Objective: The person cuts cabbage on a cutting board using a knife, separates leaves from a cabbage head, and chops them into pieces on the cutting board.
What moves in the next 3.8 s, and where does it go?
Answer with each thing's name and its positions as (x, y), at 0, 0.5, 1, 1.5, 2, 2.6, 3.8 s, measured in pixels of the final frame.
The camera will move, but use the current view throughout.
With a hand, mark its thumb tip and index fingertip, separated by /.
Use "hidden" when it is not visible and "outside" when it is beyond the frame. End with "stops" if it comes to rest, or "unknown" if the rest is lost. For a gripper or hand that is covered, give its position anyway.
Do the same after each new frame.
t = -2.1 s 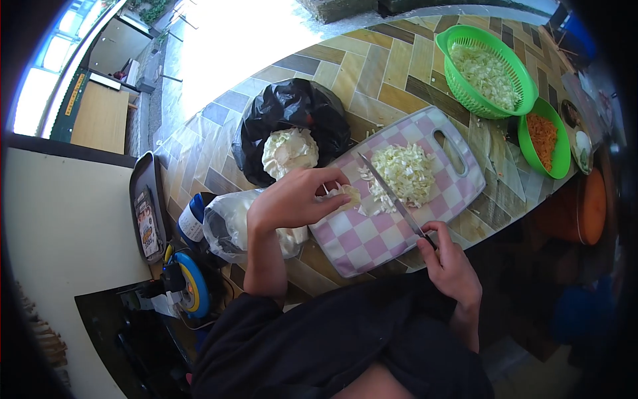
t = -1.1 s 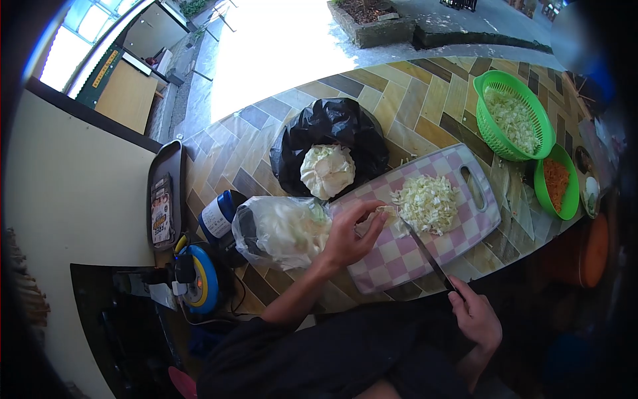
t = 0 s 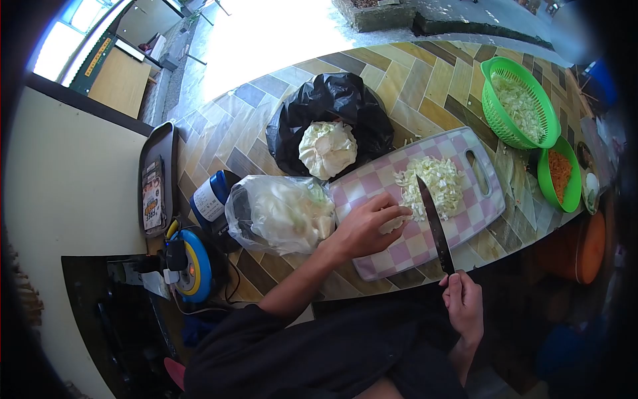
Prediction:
kitchen knife with black handle: (439, 237) (439, 236) (436, 246) (431, 256) (432, 247) (422, 251) (421, 250)
small bunch of cabbage leaves: (394, 222) (391, 237) (389, 231) (382, 220) (383, 221) (383, 225) (383, 228)
left hand: (400, 227)/(410, 213) (401, 250)/(406, 227) (399, 231)/(398, 217) (389, 225)/(395, 209) (393, 222)/(394, 211) (392, 234)/(393, 220) (390, 233)/(393, 218)
right hand: (451, 274)/(443, 285) (450, 275)/(446, 282) (452, 278)/(447, 287) (453, 289)/(448, 271) (452, 288)/(450, 259) (446, 291)/(440, 264) (442, 292)/(437, 261)

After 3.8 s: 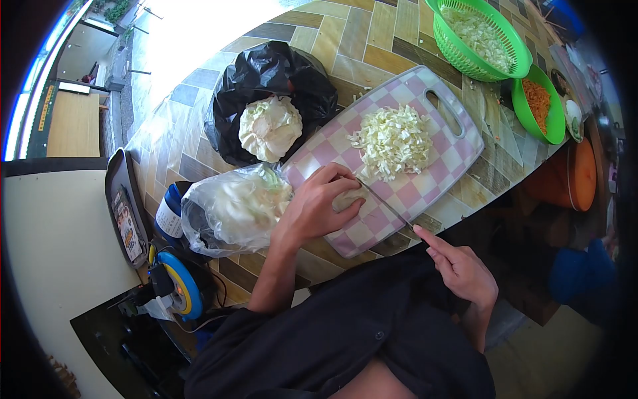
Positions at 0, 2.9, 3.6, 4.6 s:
kitchen knife with black handle: (397, 213) (410, 208) (407, 217) (440, 80)
small bunch of cabbage leaves: (348, 199) (347, 191) (347, 195) (369, 147)
right hand: (431, 255)/(417, 224) (436, 235)/(418, 207) (436, 254)/(424, 224) (385, 155)/(405, 159)

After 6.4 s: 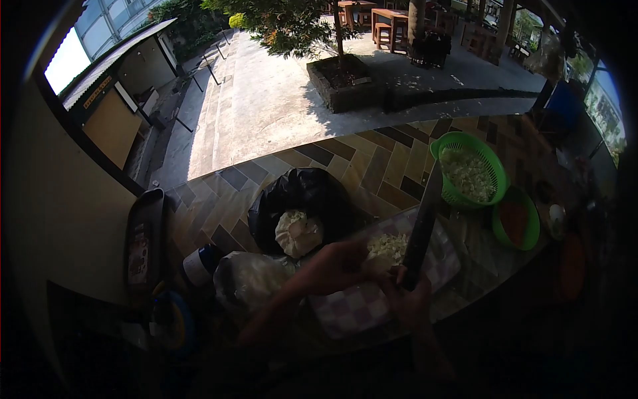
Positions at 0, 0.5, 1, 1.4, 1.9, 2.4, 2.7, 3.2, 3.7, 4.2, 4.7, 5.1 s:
kitchen knife with black handle: (422, 229) (415, 233) (399, 253) (398, 303) (392, 315) (387, 312) (380, 315) (373, 319) (368, 319) (364, 313) (363, 312) (368, 319)
small bunch of cabbage leaves: (377, 266) (372, 271) (357, 279) (347, 287) (345, 292) (343, 297) stops
left hand: (371, 276)/(364, 264) (365, 281)/(363, 262) (353, 289)/(364, 269) (343, 293)/(350, 281) (348, 283)/(349, 282) (344, 291)/(343, 284) (343, 290)/(339, 283) (339, 293)/(337, 284) stops
right hand: (378, 277)/(396, 281) (374, 289)/(393, 289) (390, 296)/(397, 299) (416, 328)/(416, 315) (419, 344)/(413, 325) (416, 344)/(404, 321) (412, 346)/(398, 324) (401, 357)/(387, 328) (399, 359)/(381, 327) (394, 352)/(377, 320) (392, 351)/(377, 319) (398, 357)/(383, 325)

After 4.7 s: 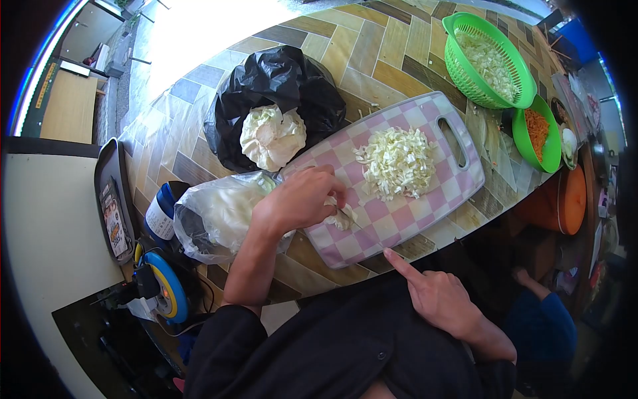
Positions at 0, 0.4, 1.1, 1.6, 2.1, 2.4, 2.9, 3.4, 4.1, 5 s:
kitchen knife with black handle: (372, 237) (378, 245) (381, 243) (384, 249) (399, 264) (404, 274) (415, 258) (401, 169) (395, 208) (408, 242)
small bunch of cabbage leaves: (340, 214) (341, 216) (339, 215) (341, 215) (344, 215) (343, 216) (359, 203) (367, 220) (340, 205) (344, 209)
left hand: (331, 210)/(336, 203) (332, 212)/(338, 203) (333, 212)/(338, 202) (335, 213)/(340, 204) (339, 213)/(341, 205) (345, 209)/(345, 196) (352, 205)/(352, 190) (360, 221)/(360, 203) (339, 214)/(340, 190) (337, 212)/(336, 195)
right hand: (410, 286)/(390, 247) (417, 293)/(397, 254) (422, 293)/(401, 254) (420, 297)/(402, 259) (434, 306)/(422, 268) (435, 306)/(432, 290) (435, 293)/(440, 291) (376, 232)/(394, 236) (400, 252)/(413, 251) (435, 285)/(429, 251)

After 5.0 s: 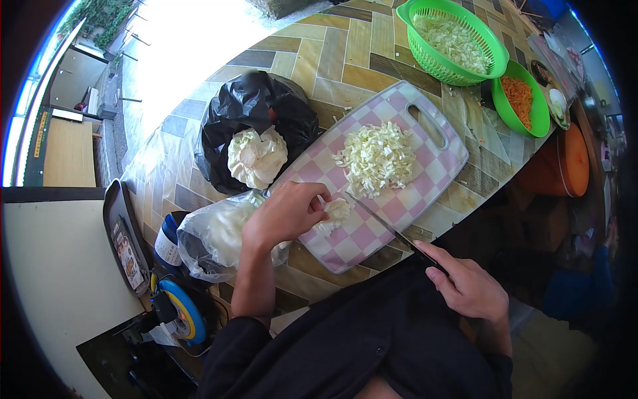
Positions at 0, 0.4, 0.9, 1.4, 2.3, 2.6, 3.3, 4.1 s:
kitchen knife with black handle: (397, 234) (388, 236) (378, 228) (379, 229) (379, 232) (375, 229) (371, 227) (372, 235)
left hand: (326, 217)/(323, 201) (327, 215)/(317, 205) (332, 219)/(322, 200) (335, 222)/(329, 205) (336, 231)/(329, 210) (341, 228)/(330, 212) (333, 230)/(333, 219) (334, 243)/(326, 220)
right hand: (431, 274)/(420, 241) (429, 277)/(411, 244) (418, 271)/(399, 238) (417, 267)/(400, 234) (416, 261)/(398, 232) (411, 257)/(394, 229) (411, 261)/(392, 230) (408, 276)/(392, 243)

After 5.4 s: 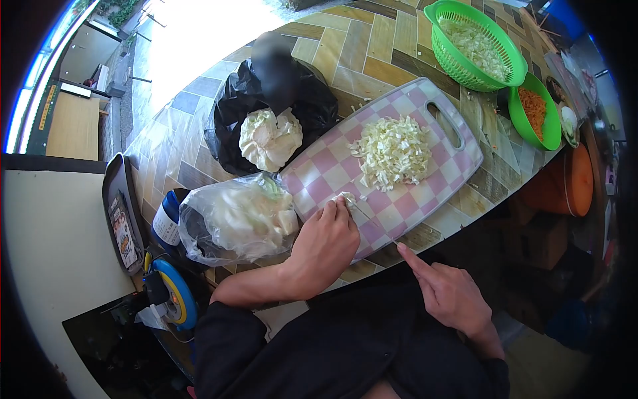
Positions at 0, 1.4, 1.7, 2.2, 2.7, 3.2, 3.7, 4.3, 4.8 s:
kitchen knife with black handle: (384, 232) (378, 217) (382, 230) (369, 220) (384, 233) (381, 216) (381, 231) (373, 225) (365, 220)
right hand: (421, 279)/(401, 244) (412, 269)/(396, 231) (415, 277)/(399, 240) (407, 267)/(387, 231) (420, 282)/(402, 247) (416, 267)/(400, 227) (420, 281)/(399, 243) (411, 271)/(391, 236) (404, 265)/(385, 230)

